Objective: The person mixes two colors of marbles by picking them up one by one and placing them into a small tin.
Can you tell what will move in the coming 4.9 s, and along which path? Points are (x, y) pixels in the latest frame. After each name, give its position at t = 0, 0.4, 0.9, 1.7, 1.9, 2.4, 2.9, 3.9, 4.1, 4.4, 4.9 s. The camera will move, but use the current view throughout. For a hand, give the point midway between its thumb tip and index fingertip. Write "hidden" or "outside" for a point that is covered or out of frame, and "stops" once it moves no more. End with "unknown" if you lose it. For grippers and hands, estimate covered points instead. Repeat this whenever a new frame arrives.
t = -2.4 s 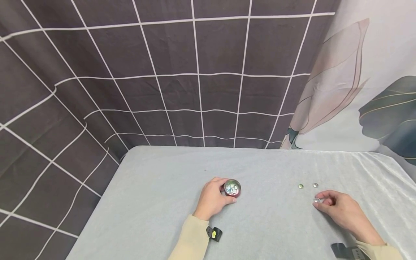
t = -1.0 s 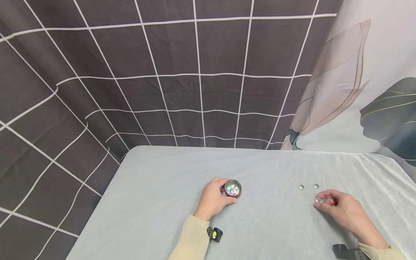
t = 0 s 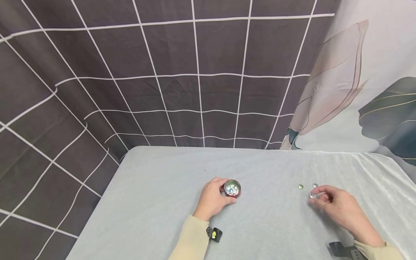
clear glass marble: (312, 196) (308, 196) (303, 195) (292, 193) (290, 192) (284, 191) (279, 191) (268, 190) (266, 191) (261, 190) (254, 191)
right hand: (315, 198) (311, 198) (307, 196) (295, 195) (292, 195) (286, 193) (280, 193) (270, 192) (267, 192) (264, 193) (257, 193)

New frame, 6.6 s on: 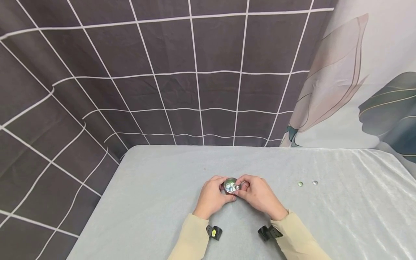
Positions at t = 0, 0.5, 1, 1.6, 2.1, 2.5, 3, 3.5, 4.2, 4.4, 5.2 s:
right hand: (239, 190) (240, 190) (241, 190) (244, 189) (250, 190) (256, 190) (265, 190) (274, 188) (287, 185) (290, 183) (300, 183)

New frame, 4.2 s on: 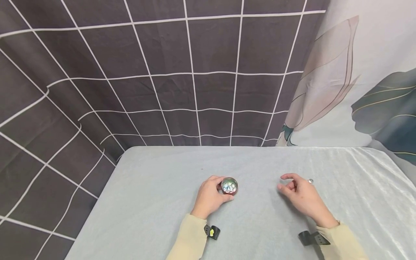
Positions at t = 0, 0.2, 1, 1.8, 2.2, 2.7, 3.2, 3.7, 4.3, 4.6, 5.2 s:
right hand: (283, 183) (286, 182) (296, 182) (298, 182) (299, 183) (299, 183) (299, 183) (300, 184) (299, 183) (297, 183) (294, 182)

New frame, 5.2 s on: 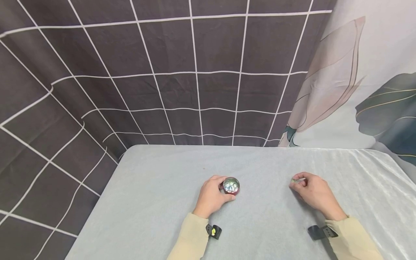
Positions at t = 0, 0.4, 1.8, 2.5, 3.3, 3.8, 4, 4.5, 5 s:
green glass marble: (292, 181) (290, 181) (277, 180) (271, 181) (265, 181) (262, 182) (260, 182) (255, 183) (250, 183)
right hand: (296, 183) (293, 183) (279, 182) (274, 182) (268, 183) (263, 184) (262, 184) (257, 184) (252, 185)

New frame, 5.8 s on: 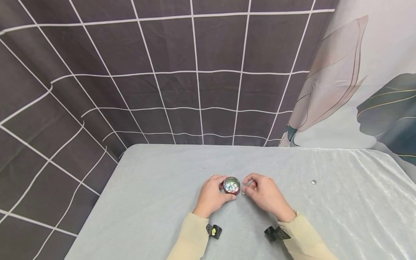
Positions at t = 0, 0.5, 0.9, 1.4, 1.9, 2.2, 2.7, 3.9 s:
green glass marble: (243, 193) (243, 193) (243, 193) (244, 197) (245, 194) (244, 192) (241, 186) (236, 183)
right hand: (247, 186) (248, 195) (246, 199) (248, 199) (247, 196) (247, 194) (243, 188) (237, 186)

